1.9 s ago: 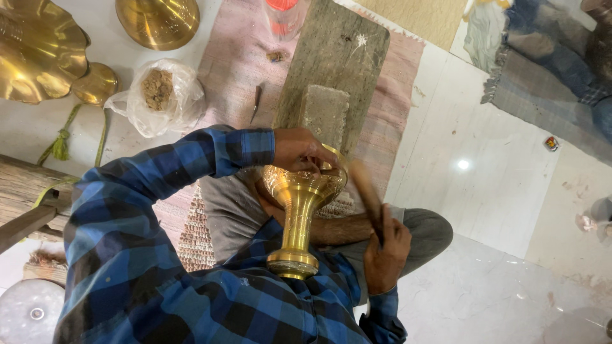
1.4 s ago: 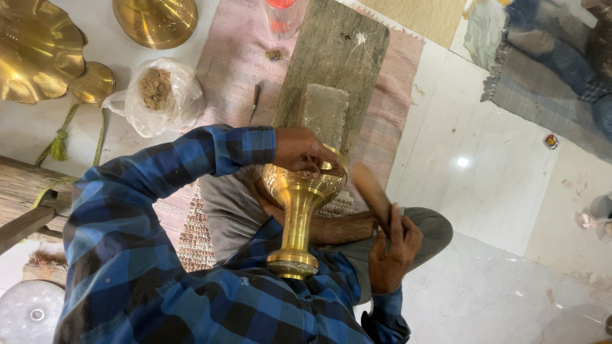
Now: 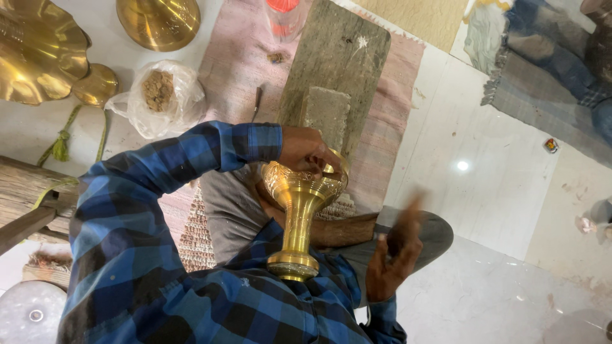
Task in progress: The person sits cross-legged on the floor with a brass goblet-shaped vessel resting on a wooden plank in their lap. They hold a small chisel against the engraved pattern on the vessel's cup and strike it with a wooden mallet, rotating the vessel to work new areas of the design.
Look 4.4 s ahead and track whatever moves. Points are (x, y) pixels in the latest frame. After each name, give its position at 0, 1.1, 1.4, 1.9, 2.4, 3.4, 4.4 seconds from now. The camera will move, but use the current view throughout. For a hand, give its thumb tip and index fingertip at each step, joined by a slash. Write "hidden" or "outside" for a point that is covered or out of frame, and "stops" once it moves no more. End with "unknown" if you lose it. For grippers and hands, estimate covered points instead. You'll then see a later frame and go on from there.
small chisel: (332, 175) (326, 164) (328, 162) (326, 160) (326, 159) (322, 158) (318, 159)
flat wooden stick mallet: (403, 229) (394, 192) (372, 180) (401, 183) (418, 189) (367, 175) (397, 187)
left hand: (321, 177)/(344, 174) (313, 169)/(334, 162) (313, 168)/(334, 159) (314, 166)/(335, 156) (311, 163)/(331, 154) (308, 163)/(330, 153) (304, 164)/(326, 153)
right hand: (386, 236)/(417, 221) (383, 217)/(403, 192) (386, 215)/(391, 188) (386, 212)/(412, 186) (393, 206)/(423, 186) (382, 213)/(388, 183) (383, 209)/(399, 187)

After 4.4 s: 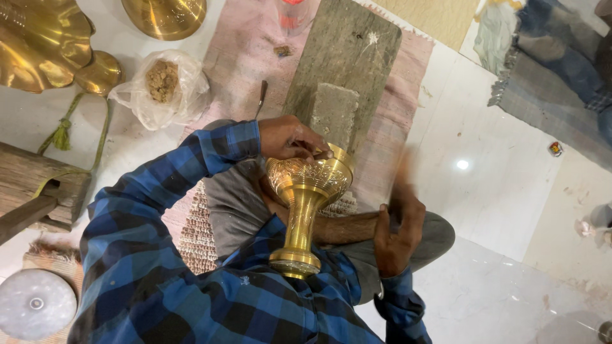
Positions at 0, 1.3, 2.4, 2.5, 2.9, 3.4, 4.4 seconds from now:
small chisel: (322, 156) (334, 152) (340, 165) stops
flat wooden stick mallet: (402, 187) (358, 192) (372, 190) (376, 193) (370, 193) (387, 192) (396, 195)
left hand: (309, 160)/(330, 150) (327, 165)/(342, 150) (324, 167)/(346, 160) stops
right hand: (386, 208)/(404, 187) (364, 221)/(375, 194) (379, 225)/(386, 194) (377, 222)/(393, 194) (380, 222)/(387, 194) (387, 219)/(399, 193) (386, 219)/(409, 198)

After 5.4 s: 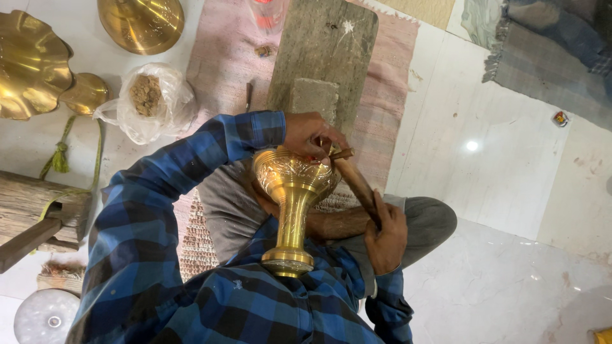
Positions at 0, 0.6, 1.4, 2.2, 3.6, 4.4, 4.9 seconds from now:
small chisel: (339, 155) (291, 138) (287, 152) (289, 151) (276, 137) (331, 145) (332, 147)
flat wooden stick mallet: (361, 191) (390, 178) (349, 117) (341, 127) (368, 157) (374, 170) (410, 150)
left hand: (328, 162)/(350, 151) (308, 139)/(301, 132) (305, 156)/(299, 150) (306, 155)/(299, 146) (289, 142)/(280, 123) (322, 159)/(342, 138) (322, 160)/(341, 140)
right hand: (373, 222)/(377, 191) (379, 211)/(398, 182) (397, 143)/(368, 111) (389, 148)/(357, 113) (402, 178)/(387, 152) (391, 195)/(389, 165) (395, 182)/(417, 152)

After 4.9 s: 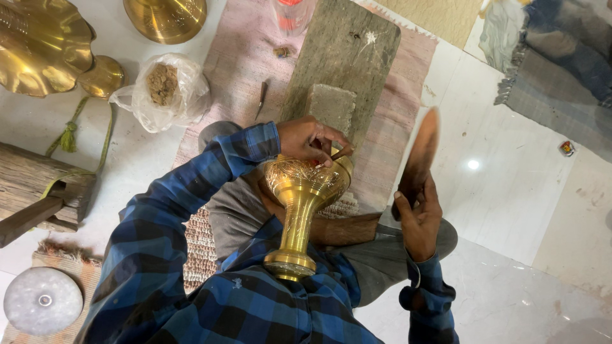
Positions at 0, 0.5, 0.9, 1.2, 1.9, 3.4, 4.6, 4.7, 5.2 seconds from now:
small chisel: (340, 154) (339, 154) (340, 152) (341, 151) (340, 151) (338, 146) (333, 142) stops
flat wooden stick mallet: (418, 164) (421, 166) (401, 171) (387, 166) (428, 158) (424, 144) (375, 142) (391, 134) (372, 134)
left hand: (329, 165)/(351, 147) (328, 166)/(348, 149) (330, 163)/(352, 146) (329, 165)/(351, 148) (329, 162)/(350, 142) (329, 161)/(346, 139) (326, 157)/(338, 134) stops
right hand: (400, 195)/(424, 167) (400, 195)/(429, 167) (398, 199)/(409, 170) (400, 194)/(404, 165) (405, 191)/(436, 161) (400, 178)/(428, 146) (400, 171)/(393, 136) (397, 164)/(407, 129) (403, 162)/(393, 132)

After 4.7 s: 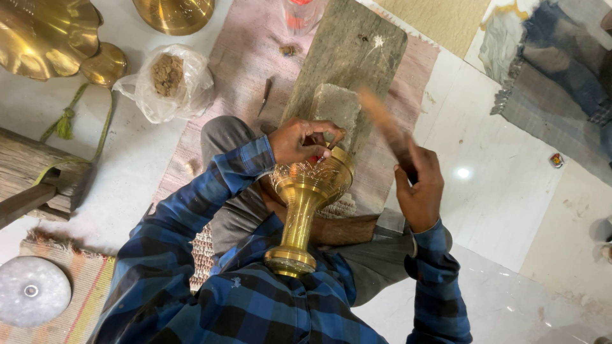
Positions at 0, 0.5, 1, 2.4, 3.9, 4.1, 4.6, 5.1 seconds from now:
small chisel: (334, 142) (335, 139) (332, 137) (326, 134) (323, 134) stops
flat wooden stick mallet: (393, 137) (373, 136) (372, 135) (377, 117) (371, 120) (368, 122) (382, 84) (366, 92)
left hand: (331, 156)/(343, 132) (329, 154)/(342, 130) (327, 155)/(334, 133) (325, 151)/(330, 125) (324, 148)/(325, 129) (323, 150)/(323, 128) (321, 148)/(320, 126) (323, 149)/(317, 127)
right hand: (397, 167)/(409, 132) (402, 165)/(394, 135) (407, 163)/(394, 132) (398, 148)/(394, 112) (407, 140)/(379, 110) (401, 137)/(374, 107) (397, 126)/(402, 82) (390, 126)/(388, 84)

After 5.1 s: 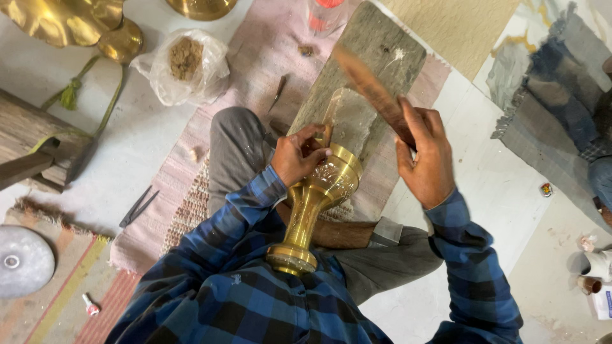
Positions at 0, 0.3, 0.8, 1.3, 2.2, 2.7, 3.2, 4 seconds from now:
flat wooden stick mallet: (382, 101) (383, 101) (375, 98) (379, 96) (367, 124) (370, 125) (371, 125) (355, 112)
right hand: (400, 137)/(405, 96) (401, 139)/(405, 96) (397, 136)/(395, 92) (401, 135)/(404, 90) (403, 145)/(375, 111) (402, 143)/(371, 113) (401, 141)/(375, 107) (392, 131)/(372, 95)

